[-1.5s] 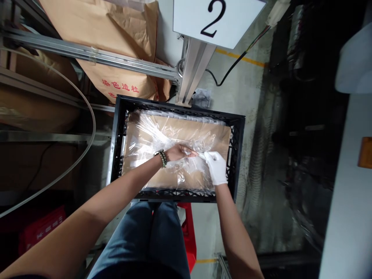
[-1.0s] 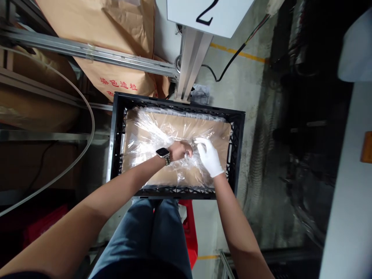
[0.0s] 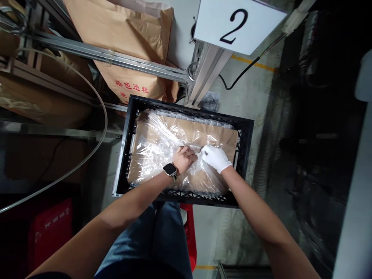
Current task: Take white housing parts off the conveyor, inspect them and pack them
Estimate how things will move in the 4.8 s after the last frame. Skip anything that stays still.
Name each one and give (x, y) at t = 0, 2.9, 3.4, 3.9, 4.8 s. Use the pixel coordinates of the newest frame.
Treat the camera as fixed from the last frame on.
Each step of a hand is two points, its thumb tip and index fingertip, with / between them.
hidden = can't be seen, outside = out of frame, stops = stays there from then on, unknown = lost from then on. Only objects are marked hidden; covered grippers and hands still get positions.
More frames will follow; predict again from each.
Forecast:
black crate with packed parts: (184, 153) (187, 170) (175, 187) (166, 175) (167, 172)
clear plastic liner bag: (183, 153) (186, 166) (171, 186) (170, 185) (172, 184)
left hand: (195, 157)/(197, 158) (143, 154)/(142, 160) (125, 178)/(127, 180) (144, 200)/(142, 194) (149, 198)/(147, 187)
right hand: (203, 153)/(202, 153) (240, 153)/(237, 160) (173, 167)/(179, 160) (142, 191)/(143, 184) (142, 186)/(143, 179)

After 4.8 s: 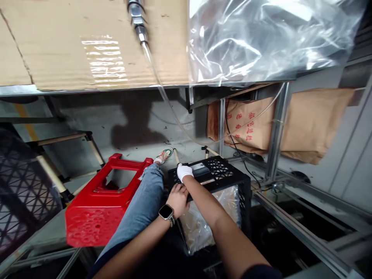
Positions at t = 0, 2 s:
left hand: (188, 202)/(191, 191) (212, 188)/(216, 181)
right hand: (176, 172)/(179, 167) (201, 155)/(205, 152)

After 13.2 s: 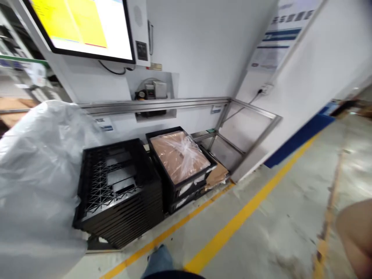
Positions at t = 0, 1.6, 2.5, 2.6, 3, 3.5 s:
empty black lattice crate: (113, 178) (113, 171) (108, 253) outside hidden hidden

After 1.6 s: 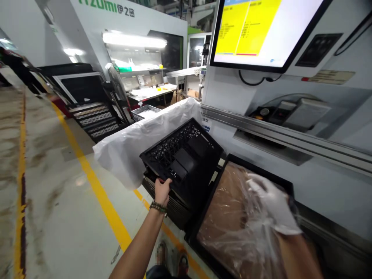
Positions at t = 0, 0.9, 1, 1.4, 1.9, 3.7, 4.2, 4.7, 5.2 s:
empty black lattice crate: (183, 159) (138, 201) (104, 221) outside outside (148, 111) hidden hidden hidden
right hand: (252, 181)/(250, 176) (192, 153)/(194, 155) (176, 169)/(173, 169) (83, 232)/(87, 219) (80, 215)/(87, 213) (166, 99)/(168, 99) (170, 104)/(173, 102) (148, 163)/(150, 166) (112, 193)/(115, 197)

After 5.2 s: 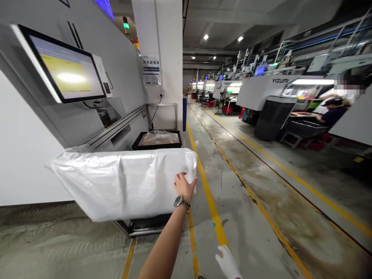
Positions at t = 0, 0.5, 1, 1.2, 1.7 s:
large translucent plastic bag: (128, 182) (145, 177) (153, 179) (158, 173) (154, 172)
left hand: (192, 177)/(186, 175) (182, 175)/(176, 176) (183, 166)/(178, 170) (157, 155)/(150, 156) (176, 165)/(168, 161)
right hand: (218, 257)/(216, 250) (230, 215)/(225, 214) (188, 169)/(188, 165) (199, 160)/(200, 161) (180, 166)/(176, 168)

